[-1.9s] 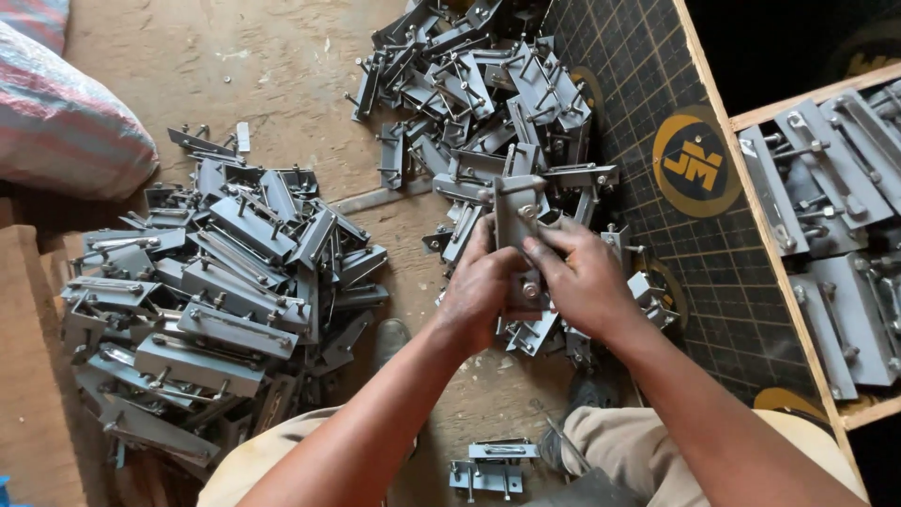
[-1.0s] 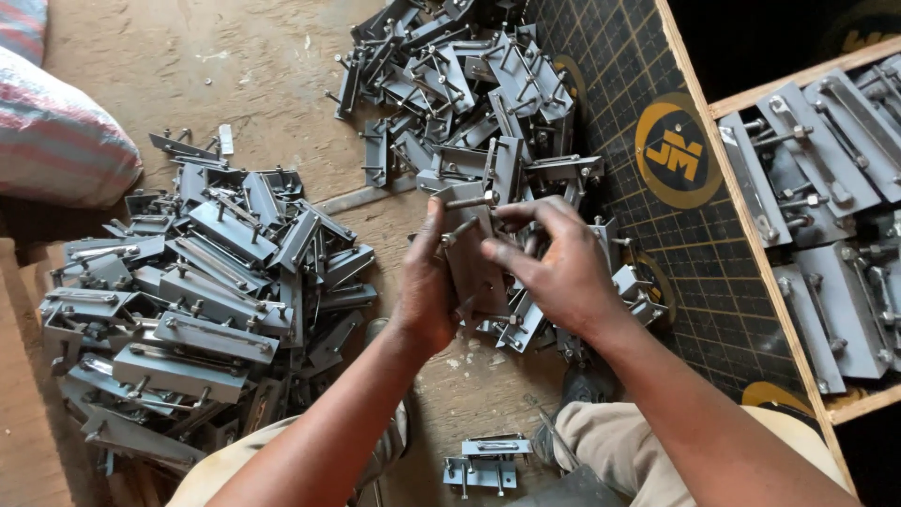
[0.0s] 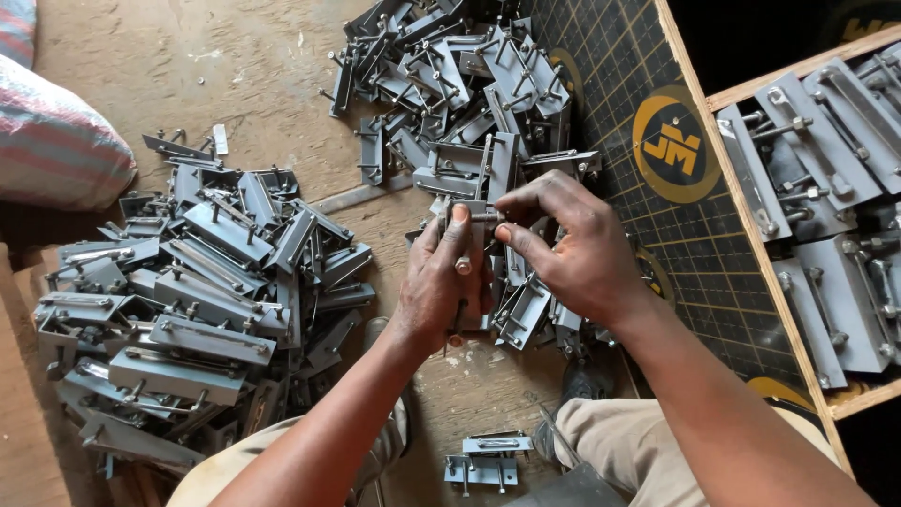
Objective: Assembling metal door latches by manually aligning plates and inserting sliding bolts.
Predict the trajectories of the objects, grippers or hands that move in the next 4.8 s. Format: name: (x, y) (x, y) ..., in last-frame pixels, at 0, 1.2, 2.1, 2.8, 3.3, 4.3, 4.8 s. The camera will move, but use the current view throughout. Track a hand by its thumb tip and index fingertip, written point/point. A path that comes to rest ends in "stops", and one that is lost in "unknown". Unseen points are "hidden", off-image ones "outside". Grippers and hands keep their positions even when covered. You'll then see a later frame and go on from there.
gray metal latch with bolts: (467, 262) (536, 281) (538, 304) (536, 303) (505, 288) (470, 270) (471, 270)
left hand: (461, 207)/(473, 240) (555, 218)/(560, 248) (576, 227)/(574, 265) (551, 237)/(555, 286) (504, 211)/(528, 242) (427, 191)/(476, 217) (433, 192)/(482, 218)
right hand: (501, 226)/(497, 201) (573, 250)/(567, 226) (563, 236)/(559, 248) (589, 220)/(565, 271) (552, 268)/(549, 285) (508, 337)/(526, 317) (508, 316)/(534, 331)

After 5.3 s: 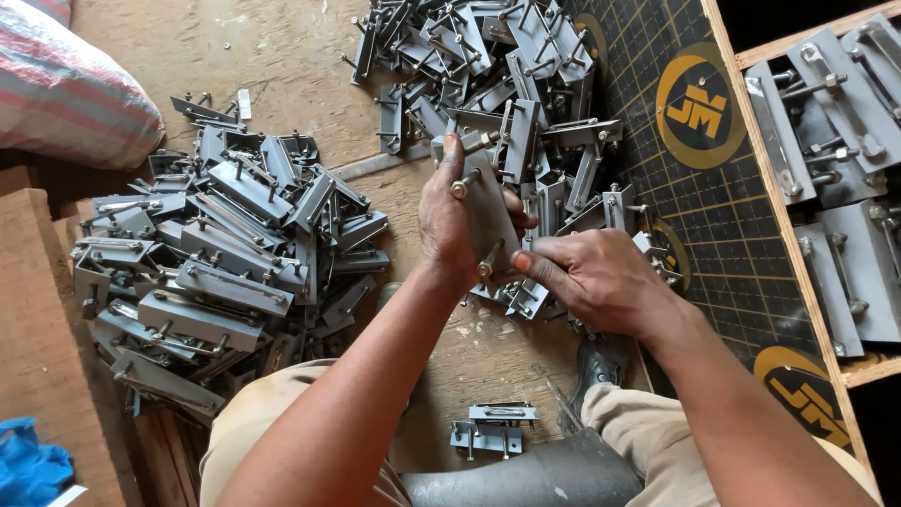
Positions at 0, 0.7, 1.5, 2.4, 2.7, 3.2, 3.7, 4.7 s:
gray metal latch with bolts: (486, 213) (489, 211) (488, 214) (540, 230) (541, 231) (544, 235) (520, 225) (521, 238)
left hand: (448, 134)/(489, 165) (443, 143)/(470, 166) (449, 149)/(495, 174) (530, 239)/(548, 216) (547, 233)/(557, 211) (543, 234)/(552, 225) (528, 220)/(531, 192) (534, 224)/(537, 209)
right hand: (512, 254)/(560, 287) (522, 268)/(534, 244) (519, 246)/(550, 274) (546, 244)/(551, 162) (553, 247)/(551, 169) (555, 241)/(554, 183) (517, 316)/(549, 150) (525, 313)/(536, 174)

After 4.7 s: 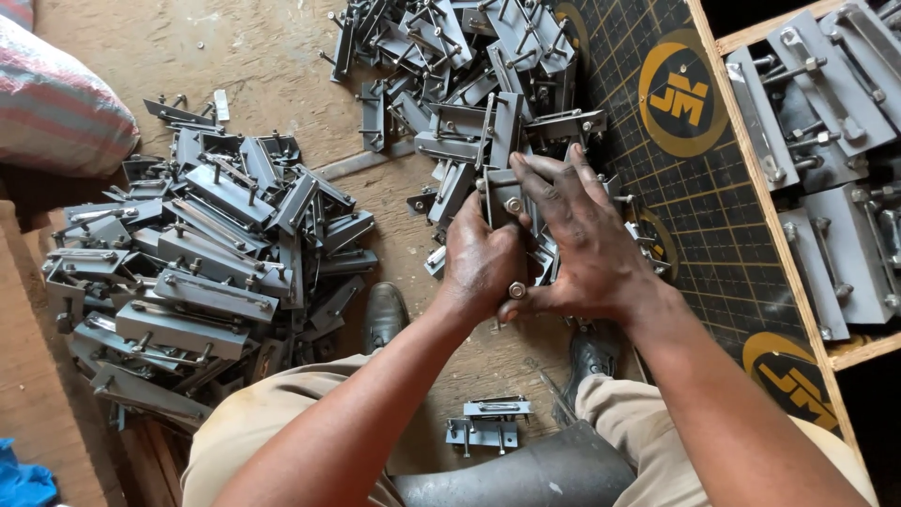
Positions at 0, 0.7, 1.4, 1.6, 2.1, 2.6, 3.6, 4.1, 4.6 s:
gray metal latch with bolts: (505, 237) (519, 254) (517, 236) (486, 208) (473, 200) (490, 192) (563, 279) (580, 271) (580, 271)
left hand: (517, 221)/(521, 206) (524, 244)/(534, 210) (529, 224)/(524, 205) (504, 186)/(477, 184) (497, 192)/(473, 179) (448, 146)/(480, 149) (544, 211)/(562, 239) (544, 185)/(574, 203) (540, 211)/(582, 228)
right hand: (511, 313)/(518, 170) (497, 329)/(509, 192) (501, 315)/(509, 168) (523, 231)/(556, 127) (526, 227)/(528, 211) (531, 210)/(530, 205) (603, 157)/(572, 175) (626, 139)/(590, 162) (622, 145)/(590, 165)

